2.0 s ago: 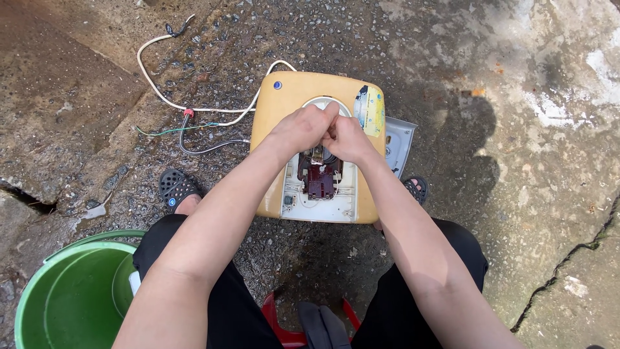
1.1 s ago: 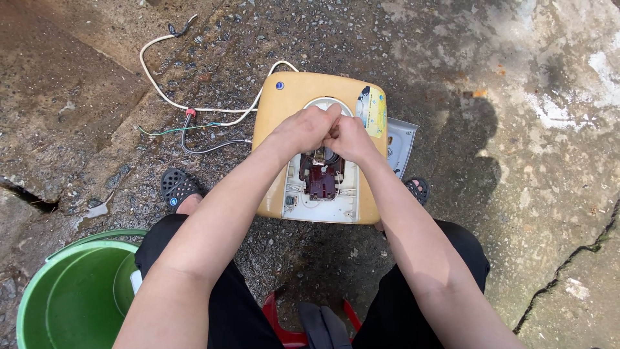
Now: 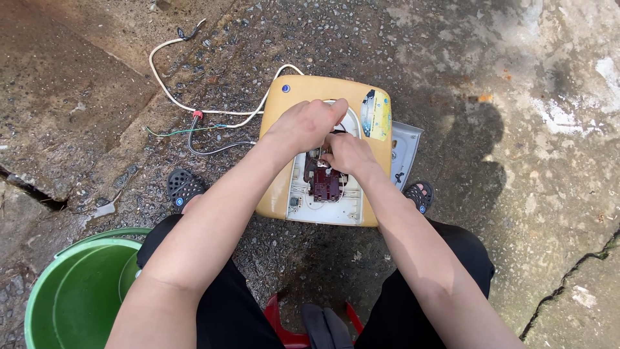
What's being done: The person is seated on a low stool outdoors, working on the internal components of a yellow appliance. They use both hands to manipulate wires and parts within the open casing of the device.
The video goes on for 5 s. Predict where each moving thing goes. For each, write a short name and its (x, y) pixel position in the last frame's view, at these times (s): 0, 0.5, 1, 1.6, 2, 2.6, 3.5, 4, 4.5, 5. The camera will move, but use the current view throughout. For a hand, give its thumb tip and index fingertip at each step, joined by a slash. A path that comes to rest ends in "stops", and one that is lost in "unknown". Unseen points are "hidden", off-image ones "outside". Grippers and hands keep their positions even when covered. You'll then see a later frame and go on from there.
left hand: (327, 130)/(331, 121) (318, 137)/(329, 130) (316, 140)/(330, 132) (317, 151)/(326, 146) (317, 151)/(324, 147) (319, 149)/(327, 145) (324, 148)/(334, 146) (321, 149)/(334, 145) (321, 150)/(335, 144) (321, 153)/(330, 148)
right hand: (325, 156)/(328, 149) (328, 152)/(332, 153) (328, 152)/(333, 156) (321, 156)/(329, 155) (320, 156)/(328, 154) (315, 163)/(324, 158) (314, 165)/(324, 155) (312, 167)/(321, 156) (310, 166)/(321, 154) (319, 164)/(329, 150)

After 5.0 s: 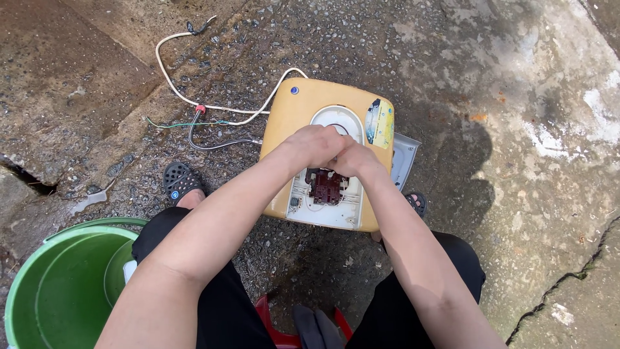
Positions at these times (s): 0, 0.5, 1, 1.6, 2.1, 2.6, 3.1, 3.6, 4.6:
left hand: (327, 156)/(336, 152) (328, 149)/(340, 148) (324, 147)/(339, 145) (330, 144)/(338, 144) (348, 144)/(347, 135) (318, 131)/(326, 129) (306, 124)/(317, 118) (308, 126)/(319, 122) (312, 126)/(323, 123)
right hand: (322, 167)/(332, 154) (368, 154)/(365, 144) (346, 165)/(353, 159) (341, 162)/(349, 155) (344, 159)/(351, 153) (335, 157)/(340, 150) (333, 161)/(339, 151) (331, 157)/(337, 154) (331, 158)/(338, 158)

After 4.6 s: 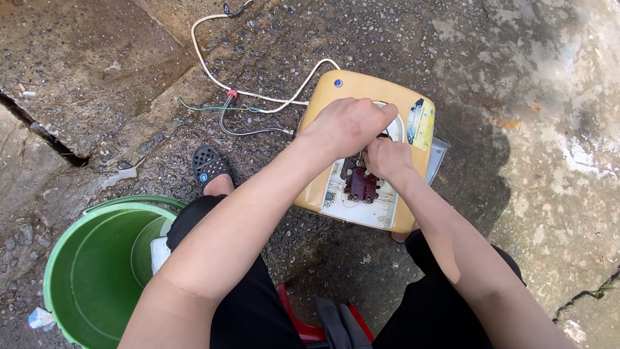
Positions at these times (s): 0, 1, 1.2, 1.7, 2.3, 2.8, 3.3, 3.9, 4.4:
right hand: (368, 156)/(375, 156) (365, 165)/(369, 166) (364, 163)/(366, 160) (368, 154)/(377, 152) (368, 154)/(378, 155) (367, 155)/(373, 160) (367, 151)/(375, 152) (363, 153)/(365, 148) (362, 153)/(363, 146)

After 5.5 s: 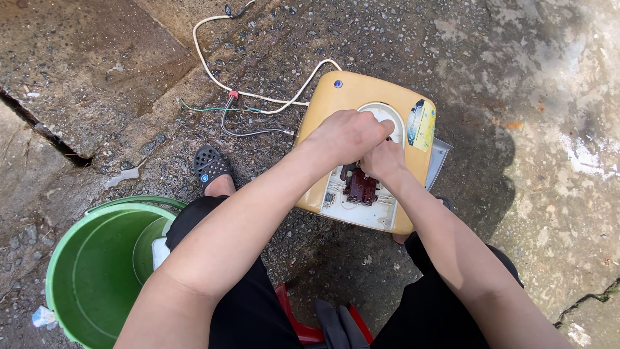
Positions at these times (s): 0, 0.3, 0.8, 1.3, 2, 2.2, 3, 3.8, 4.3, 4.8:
thin black wire: hidden hidden (378, 115) (387, 126) (392, 125) (392, 125) (386, 124) (391, 125) (394, 125) (403, 129)
left hand: (367, 137)/(376, 136) (366, 138)/(373, 137) (371, 135)/(375, 137) (374, 144)/(379, 149) (373, 145)/(383, 148) (371, 147)/(384, 149) (385, 147)/(383, 141) (382, 142)/(393, 139) (377, 151)/(395, 149) (390, 123)/(393, 117)
right hand: (365, 153)/(360, 142) (362, 153)/(356, 141) (381, 147)/(372, 131) (413, 151)/(411, 144) (406, 166)/(405, 156) (405, 166)/(406, 154) (404, 167)/(405, 154) (400, 167)/(402, 155) (401, 169)/(404, 155) (384, 177)/(375, 154)

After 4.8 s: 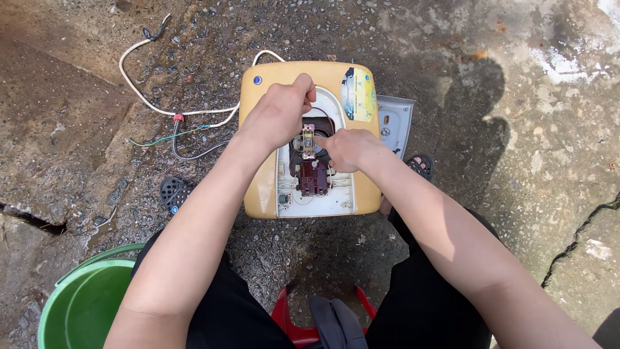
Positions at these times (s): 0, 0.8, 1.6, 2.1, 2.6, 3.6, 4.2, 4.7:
left hand: (307, 109)/(308, 102) (308, 124)/(309, 120) (309, 120)/(311, 117) (305, 122)/(303, 113) (313, 131)/(311, 115) (301, 126)/(304, 119) (306, 130)/(309, 118) (287, 109)/(288, 96)
right hand: (329, 162)/(316, 140) (333, 157)/(322, 130) (336, 155)/(333, 133) (305, 136)/(304, 132) (308, 135)/(309, 133) (314, 135)/(317, 138) (318, 134)/(325, 137) (319, 156)/(313, 149)

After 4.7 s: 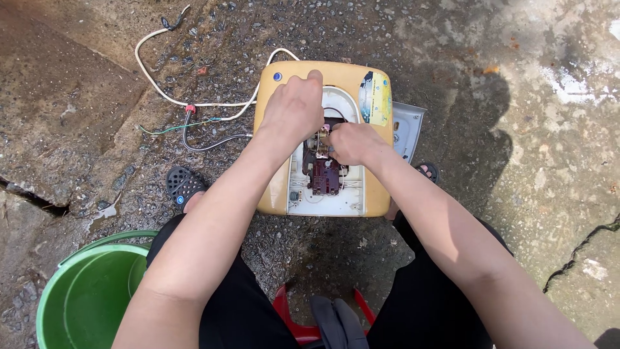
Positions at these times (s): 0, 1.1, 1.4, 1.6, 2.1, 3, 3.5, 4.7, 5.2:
left hand: (308, 105)/(310, 92) (313, 119)/(311, 117) (325, 131)/(329, 140) (326, 127)/(328, 135) (323, 126)/(330, 134) (323, 131)/(321, 121) (320, 129)/(318, 120) (320, 122)/(320, 112) (327, 133)/(320, 114)
right hand: (333, 155)/(327, 148) (334, 140)/(328, 131) (328, 138)/(333, 140) (331, 133)/(334, 136) (329, 129)/(333, 132) (328, 131)/(330, 133) (327, 132)/(331, 134) (332, 129)/(334, 132) (326, 130)/(329, 128)

